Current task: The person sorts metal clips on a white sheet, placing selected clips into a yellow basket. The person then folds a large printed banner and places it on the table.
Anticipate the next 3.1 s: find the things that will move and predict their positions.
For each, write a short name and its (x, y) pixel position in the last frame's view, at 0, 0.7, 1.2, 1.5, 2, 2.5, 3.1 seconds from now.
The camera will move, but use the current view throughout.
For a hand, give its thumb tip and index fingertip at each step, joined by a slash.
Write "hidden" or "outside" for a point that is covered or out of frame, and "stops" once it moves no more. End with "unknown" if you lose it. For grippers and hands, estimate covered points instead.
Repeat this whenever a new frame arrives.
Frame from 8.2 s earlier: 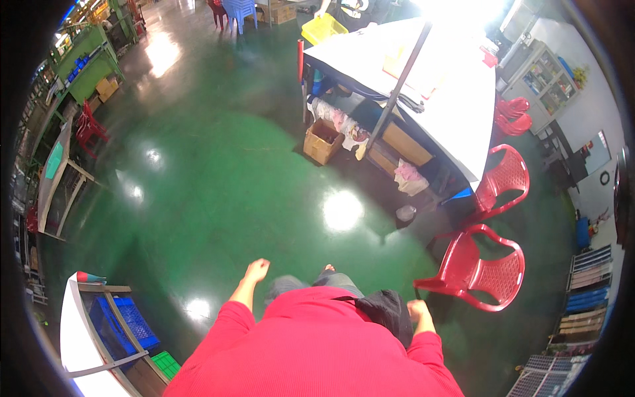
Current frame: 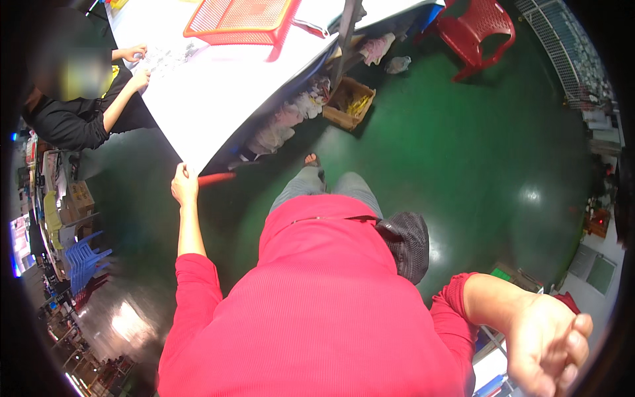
red plastic basket: (243, 18) (243, 18) (243, 18) (243, 18) (243, 18) outside outside
left hand: (189, 167)/(188, 169) (189, 170)/(192, 171) (189, 170)/(194, 171) (190, 170)/(195, 171) (189, 175)/(195, 174) (190, 185)/(196, 183) (198, 175)/(203, 175)

